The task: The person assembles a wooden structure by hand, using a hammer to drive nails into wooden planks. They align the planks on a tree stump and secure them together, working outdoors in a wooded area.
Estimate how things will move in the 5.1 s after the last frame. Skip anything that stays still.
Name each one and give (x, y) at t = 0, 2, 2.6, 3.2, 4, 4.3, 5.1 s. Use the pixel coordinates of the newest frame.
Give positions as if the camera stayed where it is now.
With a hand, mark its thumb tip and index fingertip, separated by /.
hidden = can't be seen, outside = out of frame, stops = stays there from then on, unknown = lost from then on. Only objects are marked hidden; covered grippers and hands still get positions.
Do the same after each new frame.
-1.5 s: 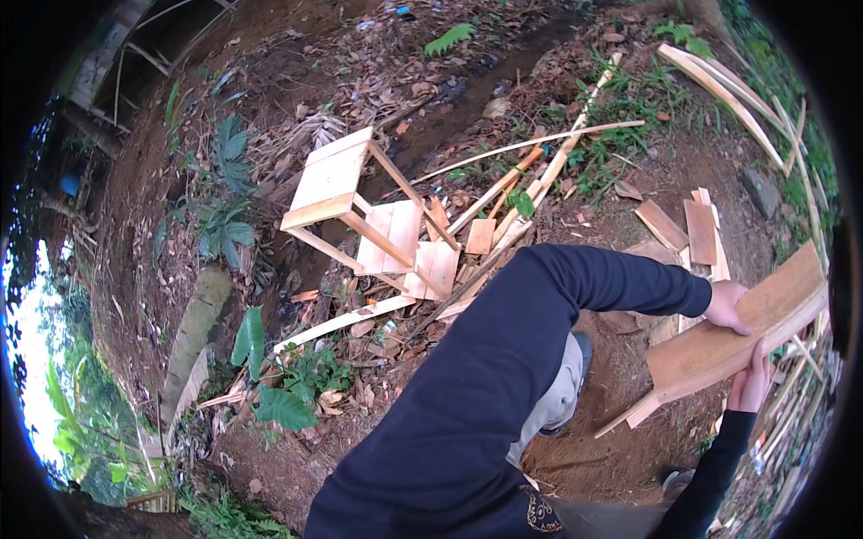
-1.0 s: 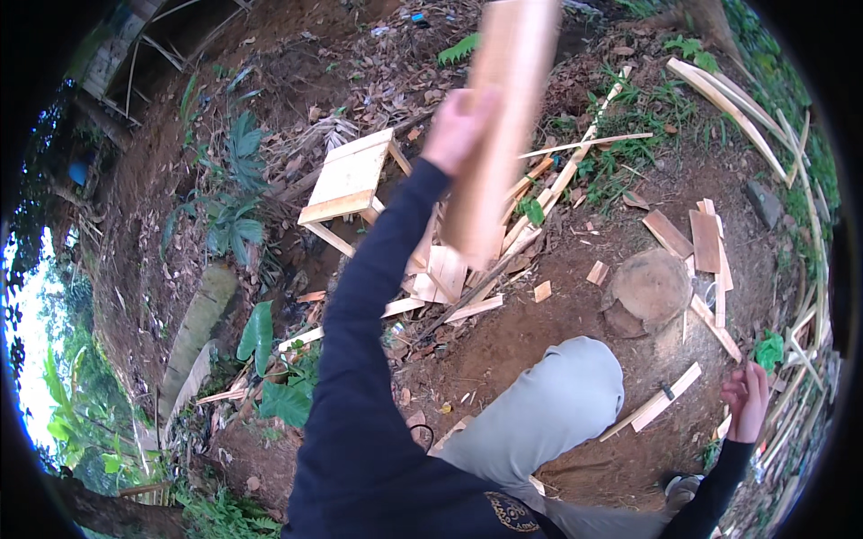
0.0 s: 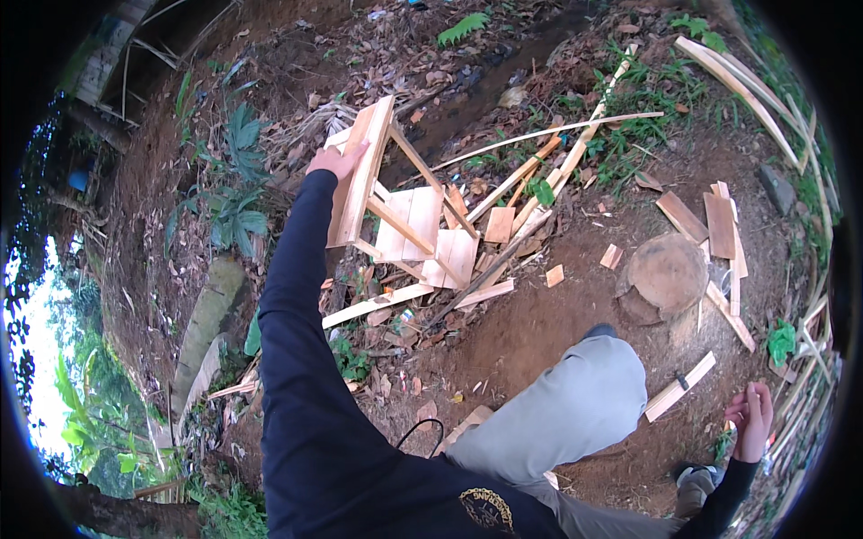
wide wooden plank with pale edge strip: (361, 168) (368, 157) (431, 37) (360, 135) (360, 152) (355, 149) (342, 156)
left hand: (368, 146)/(335, 152) (379, 155)/(356, 141) (417, 83)/(400, 54) (337, 165)/(340, 142) (334, 183)/(335, 160) (329, 181)/(330, 156) (352, 156)/(327, 154)
right hand: (753, 387)/(749, 386) (754, 397)/(748, 398) (751, 395)/(745, 396) (743, 390)/(737, 392) stops

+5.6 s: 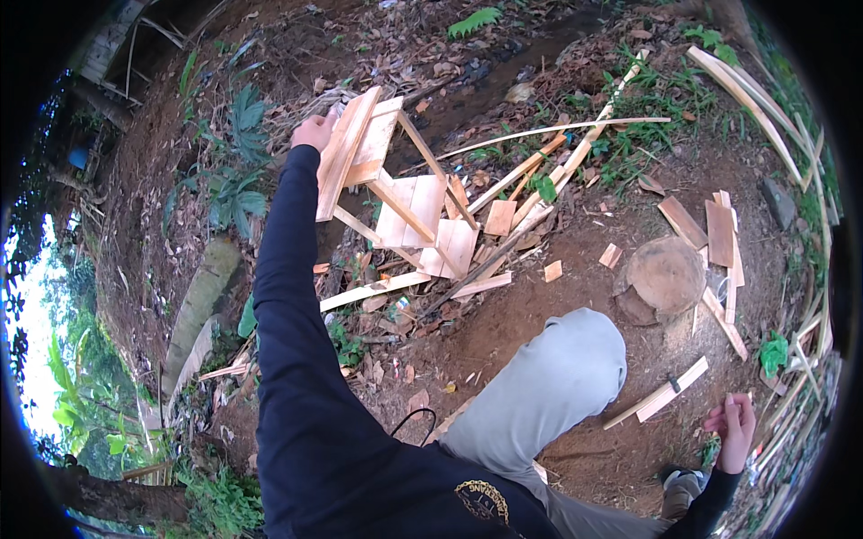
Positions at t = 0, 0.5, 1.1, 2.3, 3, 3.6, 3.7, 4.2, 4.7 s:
wide wooden plank with pale edge strip: (345, 151) (339, 153) (349, 150) (344, 149) (341, 138) (656, 190) (699, 254) (731, 387) (722, 413)
left hand: (336, 112)/(323, 124) (314, 163)/(309, 191) (325, 182)/(332, 193) (315, 177)/(324, 188) (312, 191)/(318, 186) (566, 217)/(572, 211) (614, 257)/(617, 260) (666, 397)/(674, 387) (686, 375)/(690, 357)
right hand: (732, 397)/(726, 400) (733, 395)/(728, 400) (732, 391)/(727, 396) (731, 396)/(725, 401) (727, 397)/(722, 402) (717, 366)/(708, 366) (732, 354)/(714, 347) (758, 398)/(744, 389) (757, 417)/(744, 403)

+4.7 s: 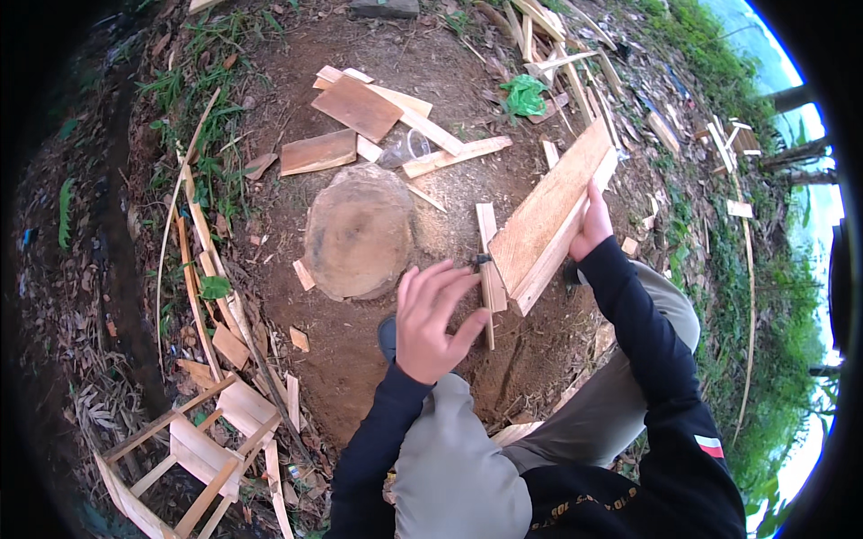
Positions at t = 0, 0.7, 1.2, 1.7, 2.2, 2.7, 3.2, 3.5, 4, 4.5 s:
wide wooden plank with pale edge strip: (556, 216) (612, 220) (614, 218) (572, 197) (541, 207) (424, 262) (378, 245) (374, 235) stops
left hand: (494, 309)/(473, 282) (512, 303)/(505, 291) (523, 338)/(523, 325) (488, 181)/(461, 141) (454, 138)/(427, 94) (359, 272)/(367, 264) (317, 293)/(329, 300) (329, 312)/(344, 329) (410, 344)/(421, 352) (430, 359)/(426, 362)
right hand: (593, 176)/(562, 178) (605, 163)/(597, 180) (607, 163)/(593, 190) (553, 212)/(546, 272) (526, 232)/(524, 286) (420, 240)/(456, 226) (327, 242)/(346, 186) (411, 211)/(434, 205) (493, 288)/(509, 285) (460, 152)/(473, 142)

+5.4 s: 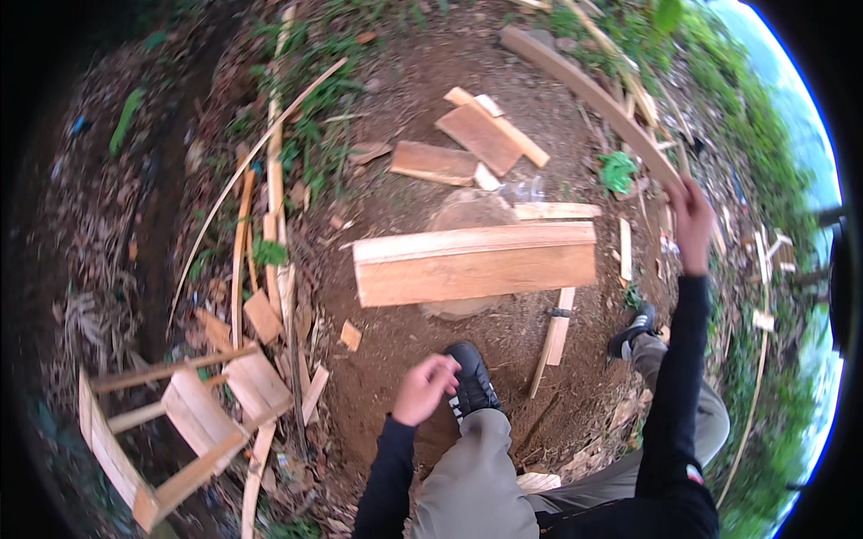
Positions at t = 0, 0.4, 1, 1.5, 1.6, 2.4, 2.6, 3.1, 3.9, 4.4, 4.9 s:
narrow pale wooden strip: (604, 102) (476, 280) (466, 290) (466, 295) (465, 293) (459, 289) (456, 288) (467, 288) (472, 291) (490, 284) (463, 288)
left hand: (444, 363)/(451, 367) (349, 311)/(351, 291) (361, 302)/(356, 294) (364, 309)/(348, 292) (379, 312)/(353, 285) (376, 310)/(353, 279) (379, 309)/(354, 279) (369, 312)/(353, 275) (370, 309)/(367, 274) (353, 310)/(344, 295) (357, 311)/(350, 296)
right hand: (667, 186)/(668, 179) (606, 284)/(598, 283) (596, 279)/(594, 256) (596, 281)/(608, 252) (588, 292)/(598, 255) (587, 285)/(595, 253) (589, 286)/(595, 252) (588, 287)/(593, 253) (579, 288)/(575, 254) (590, 280)/(591, 265) (597, 279)/(596, 269)

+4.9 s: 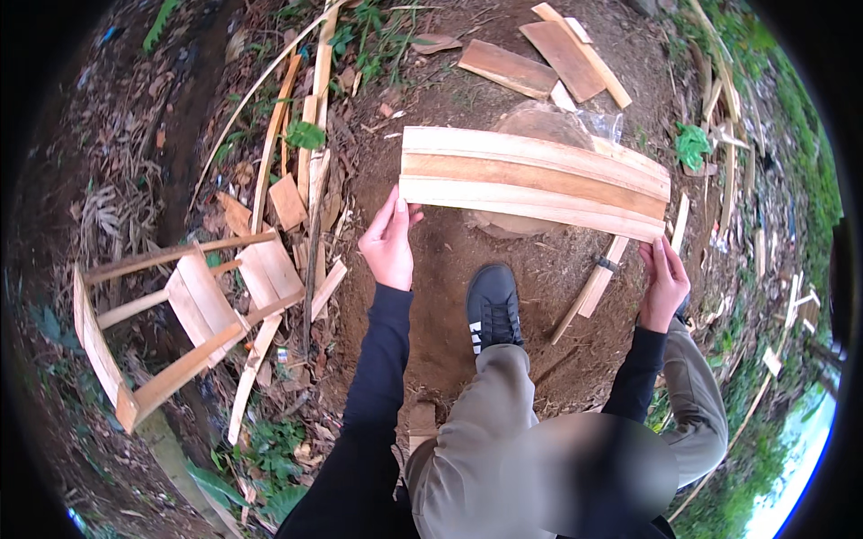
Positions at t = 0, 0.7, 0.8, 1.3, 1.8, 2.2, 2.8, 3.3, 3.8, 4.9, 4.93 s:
wide wooden plank with pale edge strip: (537, 177) (541, 174) (540, 175) (540, 175) (546, 175) (523, 129) (417, 65) (489, 214) (476, 193) (486, 184) (489, 185)
narrow pale wooden strip: (534, 202) (537, 200) (536, 201) (536, 201) (535, 201) (492, 157) (388, 70) (535, 188) (489, 162) (493, 156) (496, 156)
left hand: (400, 202)/(396, 185) (408, 200)/(397, 182) (408, 200)/(396, 183) (406, 198)/(399, 183) (403, 167)/(418, 173) (373, 39)/(402, 33) outside (560, 182)/(533, 182) (549, 180)/(536, 161) (529, 181)/(541, 151) (529, 181)/(542, 150)
right hand: (660, 245)/(661, 235) (663, 246)/(664, 236) (663, 247)/(664, 236) (661, 245)/(662, 233) (658, 270)/(651, 260) (572, 317)/(578, 296) (504, 352)/(499, 336) (640, 218)/(623, 212) (596, 200)/(590, 203) (580, 198)/(593, 174) (579, 200)/(593, 173)

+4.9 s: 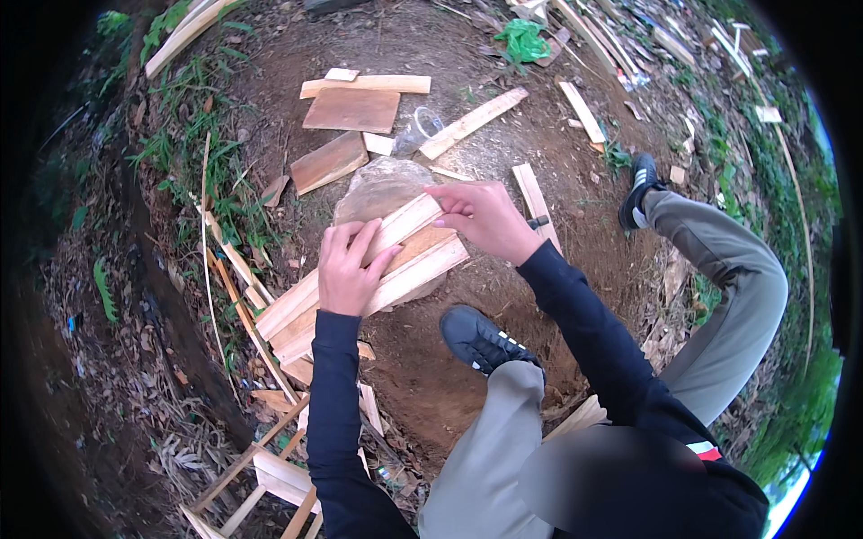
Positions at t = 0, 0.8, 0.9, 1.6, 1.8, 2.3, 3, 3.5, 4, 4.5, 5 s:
wide wooden plank with pale edge strip: (378, 274) (371, 279) (360, 282) (368, 279) (368, 279) (368, 279) (368, 279) (368, 279) (368, 279) (358, 283) (355, 286)
left hand: (393, 249)/(377, 222) (397, 250)/(377, 224) (404, 245)/(382, 219) (300, 321)/(271, 295) (290, 320)/(270, 299) (326, 289)/(296, 257) (398, 242)/(386, 211) (398, 242)/(385, 212) (399, 242)/(385, 211) (422, 229)/(404, 200) (440, 219)/(419, 196)
right hand: (440, 222)/(430, 191) (441, 220)/(430, 191) (450, 215)/(437, 184) (440, 216)/(423, 190) (439, 219)/(422, 190) (440, 223)/(422, 198) (436, 222)/(437, 208) (435, 222)/(435, 210) (434, 221)/(436, 210) (426, 208)/(436, 206) (430, 202)/(431, 184)

